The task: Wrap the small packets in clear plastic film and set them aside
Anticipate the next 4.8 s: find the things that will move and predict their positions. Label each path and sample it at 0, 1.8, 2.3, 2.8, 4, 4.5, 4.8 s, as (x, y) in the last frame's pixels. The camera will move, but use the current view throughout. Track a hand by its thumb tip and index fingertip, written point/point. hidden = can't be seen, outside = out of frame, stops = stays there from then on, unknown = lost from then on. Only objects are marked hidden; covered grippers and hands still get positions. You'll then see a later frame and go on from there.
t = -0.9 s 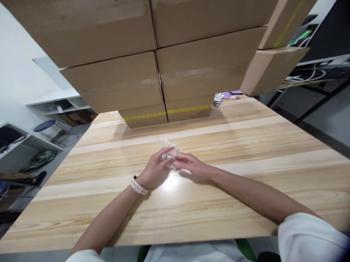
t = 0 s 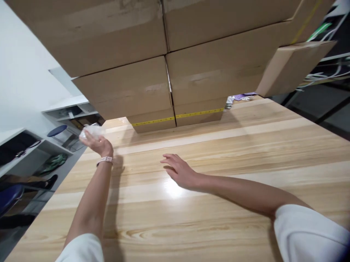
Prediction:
crumpled clear plastic film: (92, 133) (122, 128) stops
left hand: (101, 136)/(87, 130) (234, 136)/(232, 133) (233, 137)/(232, 134) (227, 147)/(226, 142) (125, 124)/(127, 124) (99, 125)/(95, 123) unknown

